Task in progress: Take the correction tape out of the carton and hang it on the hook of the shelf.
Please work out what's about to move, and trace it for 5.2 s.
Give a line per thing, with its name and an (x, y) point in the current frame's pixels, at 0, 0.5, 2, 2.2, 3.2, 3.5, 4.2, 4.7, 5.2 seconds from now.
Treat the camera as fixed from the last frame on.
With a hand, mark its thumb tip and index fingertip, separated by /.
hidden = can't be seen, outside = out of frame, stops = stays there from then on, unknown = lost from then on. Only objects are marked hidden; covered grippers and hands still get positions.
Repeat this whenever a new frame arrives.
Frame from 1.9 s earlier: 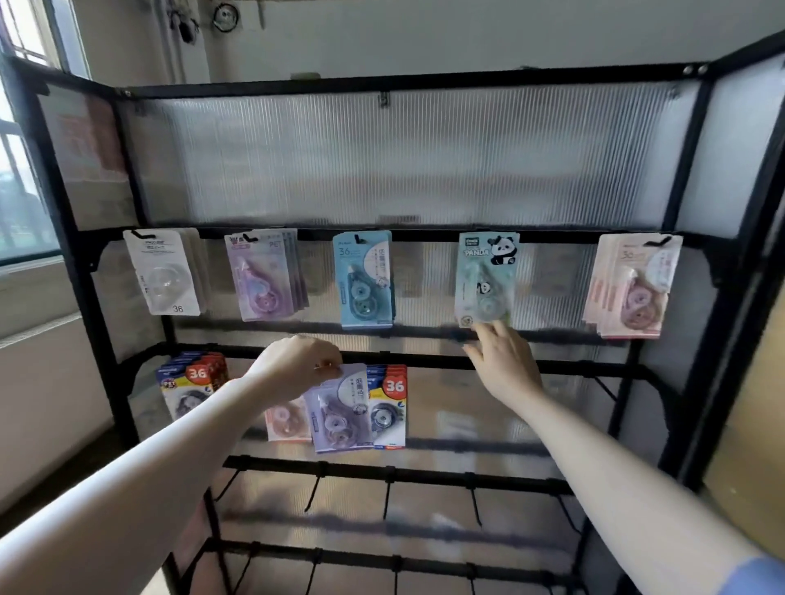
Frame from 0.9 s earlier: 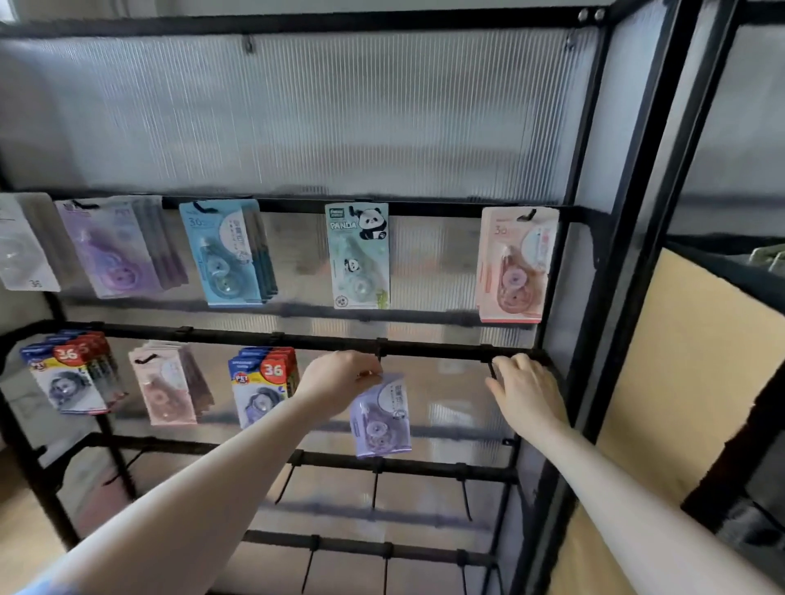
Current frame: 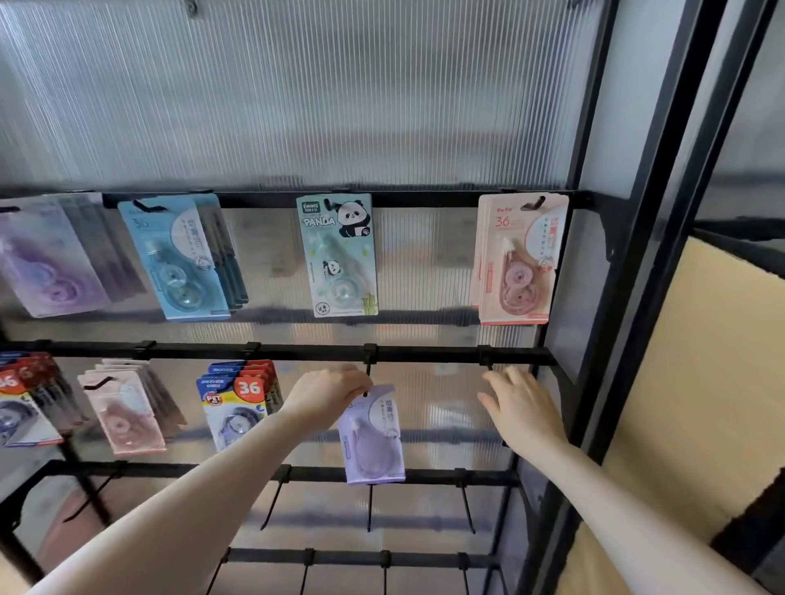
purple correction tape pack: (372, 436) (373, 405) (371, 394) stops
left hand: (365, 379)/(373, 378) (364, 362)/(374, 363) (237, 484)/(234, 453) (202, 517)/(199, 482) outside outside outside outside outside
right hand: (478, 390)/(480, 367) (471, 387)/(473, 365) (374, 450)/(374, 427) (346, 468)/(349, 441) outside/(268, 582) outside outside outside outside

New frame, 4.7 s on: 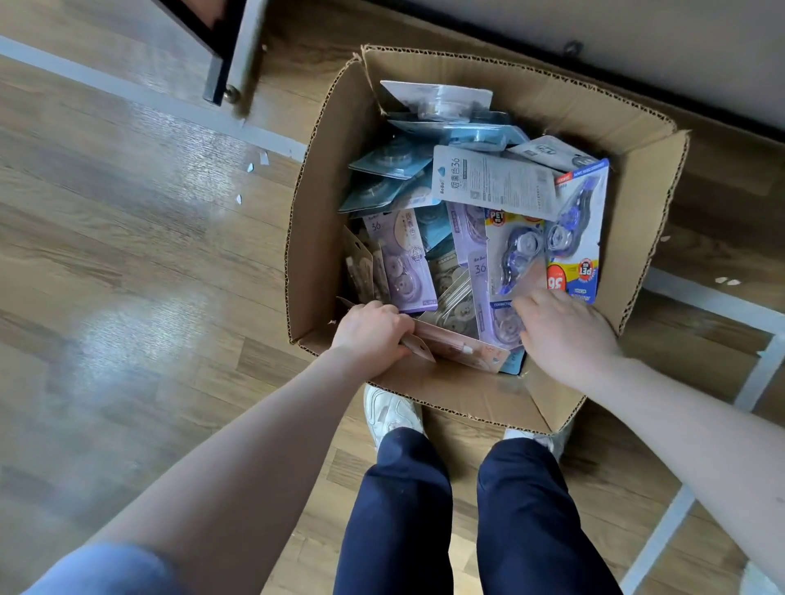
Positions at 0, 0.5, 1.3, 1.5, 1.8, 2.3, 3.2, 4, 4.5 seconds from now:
pink correction tape pack: (464, 347) (464, 350) (470, 341) (470, 337) (486, 329) (592, 291) hidden hidden hidden
pink correction tape pack: (411, 343) (414, 352) (411, 354) (416, 352) (408, 326) (405, 292) hidden hidden hidden
left hand: (413, 339)/(412, 323) (431, 345)/(424, 337) (413, 340)/(416, 338) (418, 330)/(415, 330) (397, 301)/(393, 305) (396, 239)/(388, 243) unknown
right hand: (531, 319)/(519, 305) (497, 347)/(499, 356) (504, 332)/(520, 343) (508, 326)/(518, 325) (523, 312)/(529, 305) (624, 239)/(622, 254) unknown

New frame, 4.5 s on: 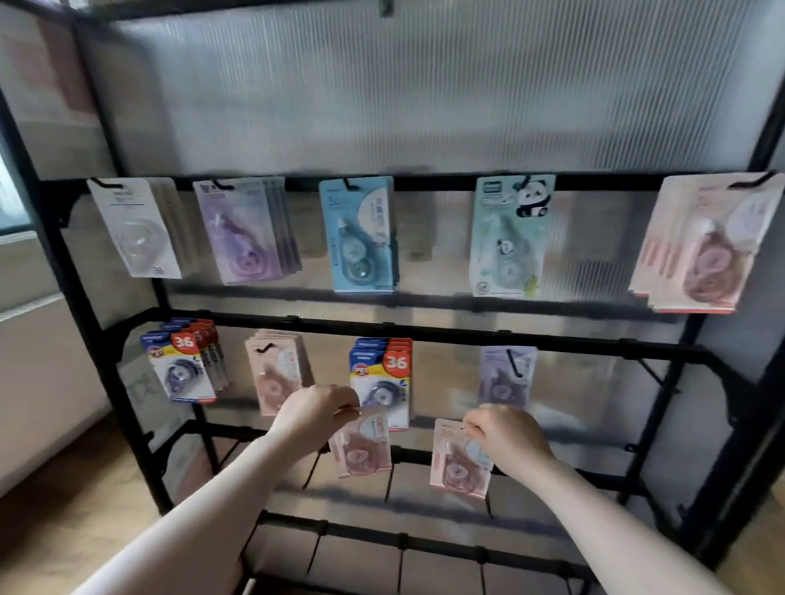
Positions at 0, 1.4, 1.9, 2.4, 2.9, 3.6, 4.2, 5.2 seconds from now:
pink correction tape pack: (461, 458) (639, 435) (619, 406) (612, 399) (620, 375) stops
pink correction tape pack: (361, 443) (555, 423) (542, 423) (549, 425) (596, 422) (632, 435) (626, 433) (621, 406)
left hand: (359, 404)/(356, 402) (591, 373)/(580, 373) (573, 370)/(568, 372) (583, 372)/(577, 371) (638, 371)/(631, 372) (675, 377)/(663, 379) (672, 376)/(667, 377) (644, 363)/(645, 351)
right hand: (471, 419)/(474, 436) (683, 384)/(672, 385) (660, 366)/(647, 367) (666, 364)/(656, 353) (729, 390)/(710, 376) (759, 411)/(761, 413) (752, 431)/(763, 425) (751, 434)/(764, 427)

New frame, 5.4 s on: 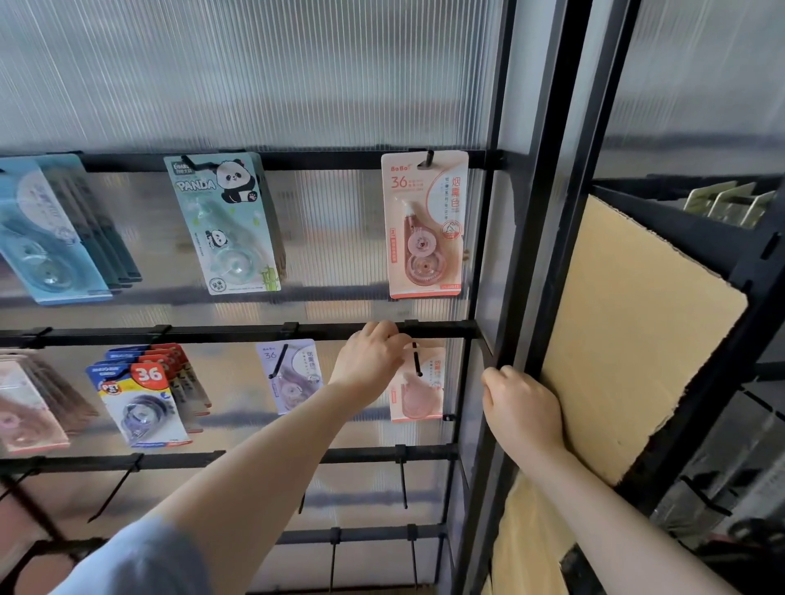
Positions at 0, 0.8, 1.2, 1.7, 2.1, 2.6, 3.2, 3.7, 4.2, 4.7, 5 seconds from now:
left hand: (403, 350)/(409, 330) (324, 402)/(326, 369) (226, 451)/(232, 416) (76, 547)/(87, 508) outside/(75, 590) outside outside outside outside outside outside
right hand: (491, 407)/(492, 401) (418, 428)/(417, 409) (345, 437)/(342, 427) (213, 514)/(219, 494) (188, 583)/(199, 563) outside outside outside outside outside outside

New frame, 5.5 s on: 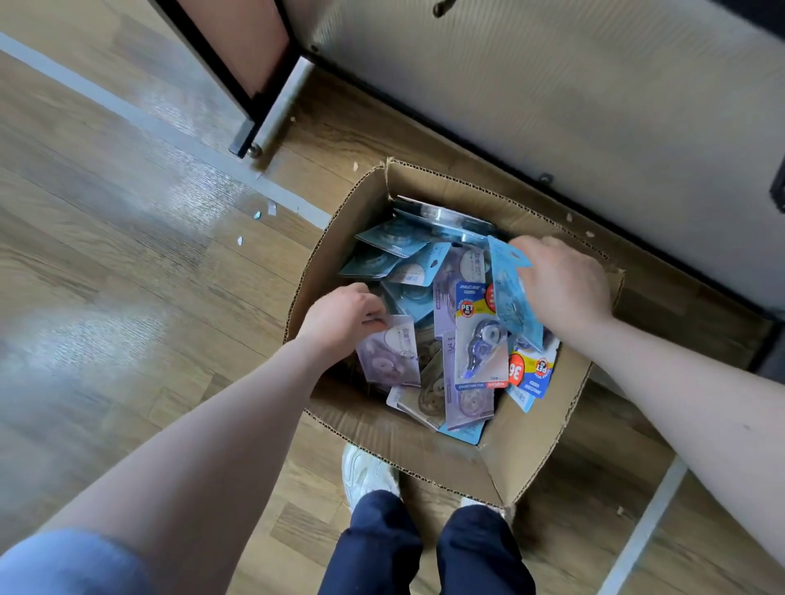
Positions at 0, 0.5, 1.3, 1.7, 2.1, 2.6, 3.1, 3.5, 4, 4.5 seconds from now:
purple correction tape pack: (389, 352) (374, 309) hidden hidden hidden hidden hidden hidden hidden hidden
blue correction tape pack with white back: (515, 292) (562, 267) hidden hidden hidden hidden hidden hidden hidden hidden
left hand: (387, 317)/(384, 311) (367, 274)/(364, 275) unknown
right hand: (526, 258)/(514, 238) (593, 221)/(589, 231) unknown

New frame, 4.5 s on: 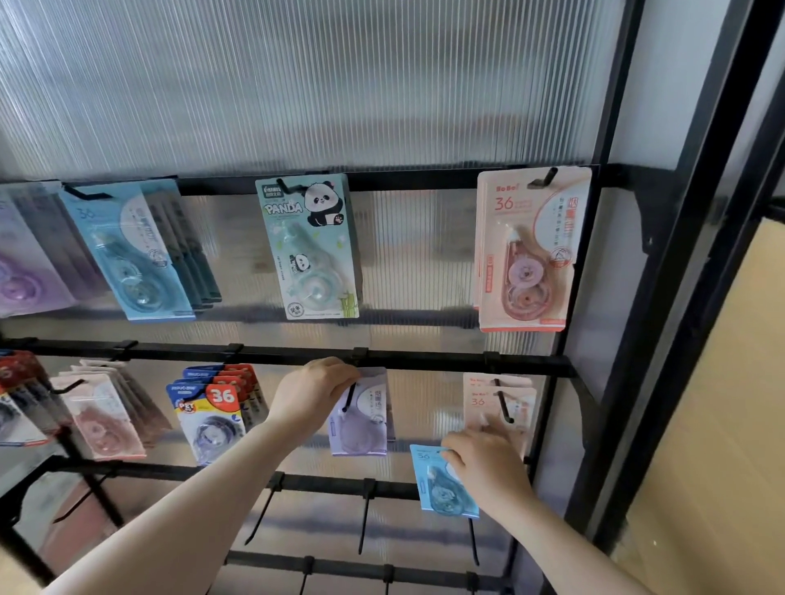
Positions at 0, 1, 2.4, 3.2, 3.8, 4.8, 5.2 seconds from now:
blue correction tape pack with white back: (444, 481) (382, 510) (59, 542) (60, 550) (96, 517) (109, 501) (109, 501)
left hand: (350, 375)/(357, 371) (258, 451)/(258, 422) outside outside outside outside outside
right hand: (442, 441)/(442, 448) (377, 467)/(384, 475) (43, 507)/(55, 507) (56, 528)/(60, 510) (92, 506)/(96, 484) outside/(193, 583) outside

